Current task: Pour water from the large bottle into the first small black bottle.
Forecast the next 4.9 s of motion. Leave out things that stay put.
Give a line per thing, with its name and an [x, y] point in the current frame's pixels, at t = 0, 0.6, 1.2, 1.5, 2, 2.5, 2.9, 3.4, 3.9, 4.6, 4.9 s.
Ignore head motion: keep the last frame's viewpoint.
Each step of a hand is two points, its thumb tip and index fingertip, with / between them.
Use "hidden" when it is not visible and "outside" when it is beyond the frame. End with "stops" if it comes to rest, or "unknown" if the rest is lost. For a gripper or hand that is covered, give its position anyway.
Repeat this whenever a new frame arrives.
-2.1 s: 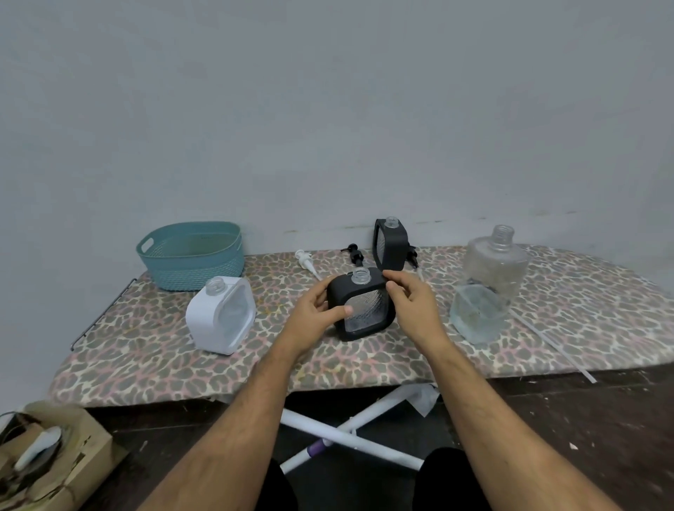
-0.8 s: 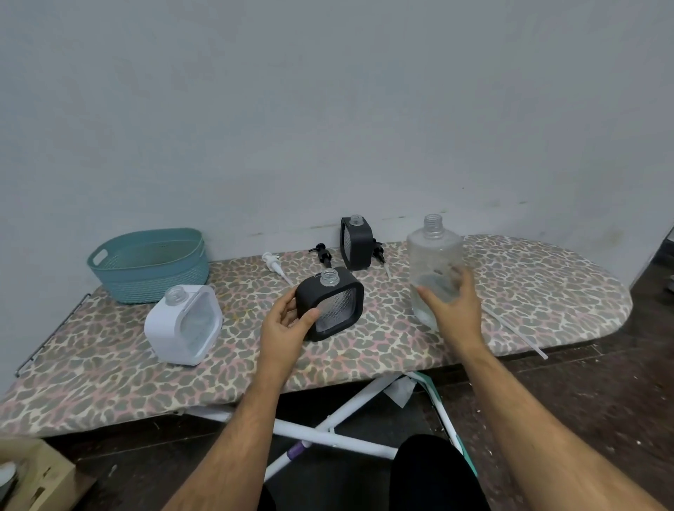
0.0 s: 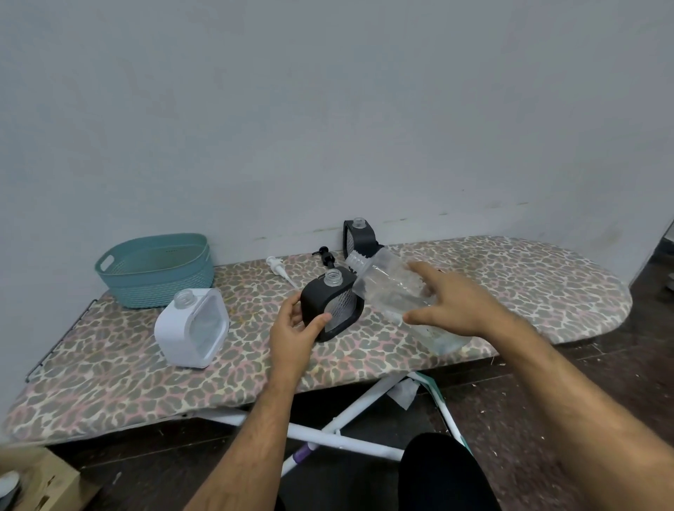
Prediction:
large clear plastic bottle: [406, 300] [404, 302] [405, 296] [404, 292] [405, 287] [403, 283] [403, 282] stops
right hand: [402, 313]/[403, 257] [397, 311]/[394, 255] [397, 303]/[392, 247] [397, 301]/[389, 247] [398, 296]/[389, 246] [397, 293]/[388, 245] stops

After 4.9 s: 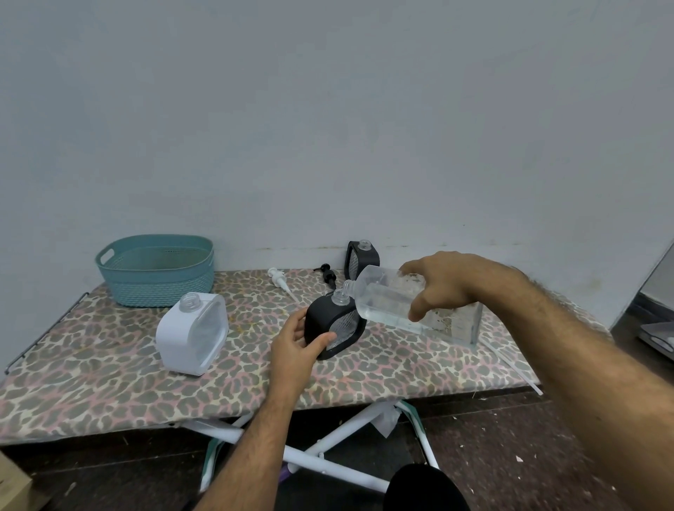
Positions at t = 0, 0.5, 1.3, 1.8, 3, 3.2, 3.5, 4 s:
large clear plastic bottle: [414, 305] [413, 304] [413, 303] [414, 306] [454, 306] [458, 308] stops
right hand: [407, 314]/[397, 269] [406, 314]/[396, 271] [407, 314]/[396, 272] [408, 315]/[396, 271] [435, 316]/[469, 298] [437, 317]/[470, 304] [437, 319]/[472, 305] [419, 324]/[422, 328]

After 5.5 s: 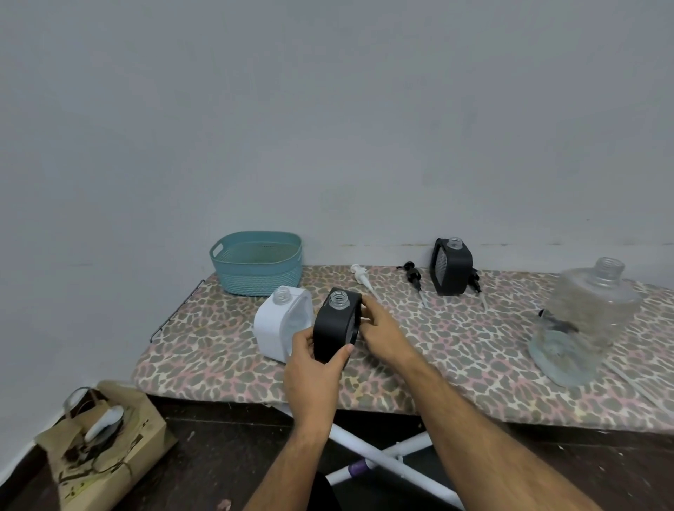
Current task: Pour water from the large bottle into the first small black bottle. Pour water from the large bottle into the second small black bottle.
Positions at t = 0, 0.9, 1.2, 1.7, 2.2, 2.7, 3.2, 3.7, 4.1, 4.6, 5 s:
small black square bottle: [451, 266] [451, 266] [451, 266] [451, 266] [455, 260] [462, 261] [455, 296] [443, 331] stops
left hand: [351, 343]/[322, 330] [409, 375]/[399, 357] [422, 355]/[412, 334] [427, 273]/[414, 262] [443, 228]/[433, 229] [440, 229]/[449, 238] [445, 271]/[434, 263] [439, 326]/[422, 306] [440, 323]/[413, 304] [433, 331]/[405, 303] [435, 333]/[407, 305]
right hand: [360, 326]/[346, 297] [424, 345]/[417, 331] [443, 354]/[439, 342] [450, 302]/[472, 284] [438, 272]/[475, 255] [455, 272]/[472, 260] [470, 308]/[477, 278] [470, 323]/[465, 296] [472, 323]/[468, 300] [583, 280]/[592, 280] [563, 313]/[665, 297]

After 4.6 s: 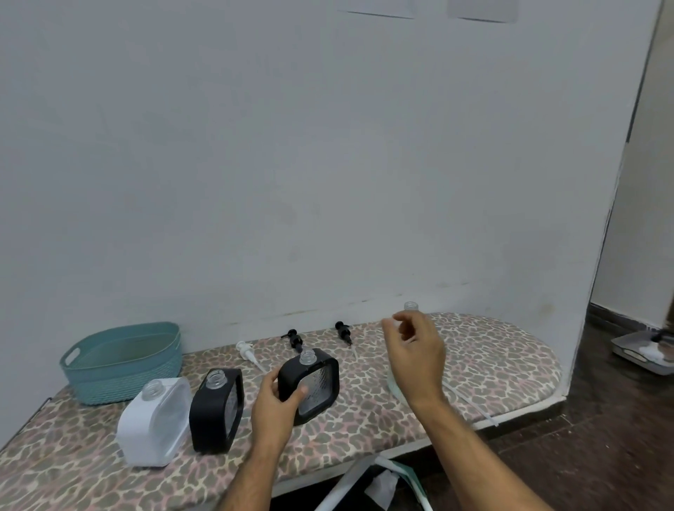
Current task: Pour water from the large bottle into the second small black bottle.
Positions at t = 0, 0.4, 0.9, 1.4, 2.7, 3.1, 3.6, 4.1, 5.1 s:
large clear plastic bottle: [405, 355] [405, 355] [410, 354] [389, 342] [372, 383] [372, 378] [371, 374] [371, 371] [370, 362]
left hand: [306, 386]/[282, 367] [308, 388]/[284, 369] [303, 392]/[281, 370] [306, 395]/[282, 373] [305, 405]/[281, 374] stops
right hand: [386, 320]/[391, 319] [389, 347]/[443, 322] [392, 368]/[421, 349] [377, 355]/[396, 330] [360, 384]/[347, 328] [361, 381]/[347, 328] [361, 374]/[344, 325] [359, 371]/[343, 323] [358, 364]/[342, 322]

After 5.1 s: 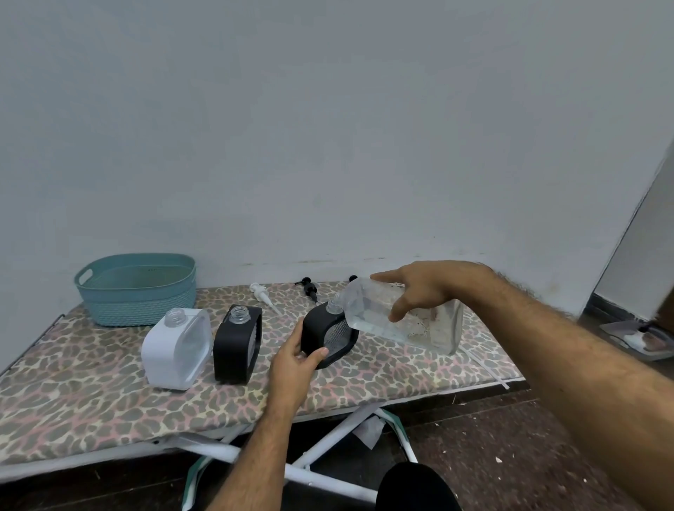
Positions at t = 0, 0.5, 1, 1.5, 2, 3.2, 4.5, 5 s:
large clear plastic bottle: [400, 315] [400, 314] [399, 313] [399, 311] [398, 309] [398, 309] [405, 341] [436, 314]
right hand: [390, 316]/[373, 273] [389, 314]/[372, 272] [388, 314]/[370, 273] [387, 313]/[370, 273] [386, 310]/[369, 272] [387, 307]/[369, 269] [400, 348]/[399, 319] [424, 322]/[450, 304]

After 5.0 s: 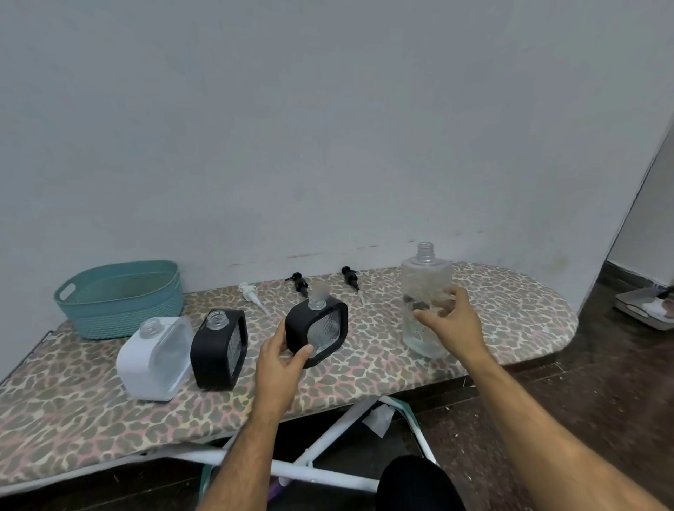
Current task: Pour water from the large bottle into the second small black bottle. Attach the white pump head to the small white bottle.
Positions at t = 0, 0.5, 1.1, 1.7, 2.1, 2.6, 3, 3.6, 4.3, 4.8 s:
small black square bottle: [317, 330] [317, 329] [317, 329] [318, 330] [315, 331] [291, 340] [287, 339] [279, 350] stops
left hand: [310, 345]/[289, 314] [309, 347]/[288, 315] [309, 348]/[286, 316] [310, 348]/[285, 317] [311, 349]/[284, 321] [295, 360]/[264, 336] [294, 359]/[262, 337] [251, 366]/[246, 354] [155, 341]/[126, 333] [157, 353]/[134, 341]
right hand: [413, 312]/[441, 290] [410, 305]/[438, 290] [410, 309]/[436, 291] [413, 301]/[429, 294] [351, 334]/[349, 301] [319, 337]/[308, 313] [315, 340]/[303, 314] [322, 301]/[319, 291] [237, 278]/[246, 276] unknown

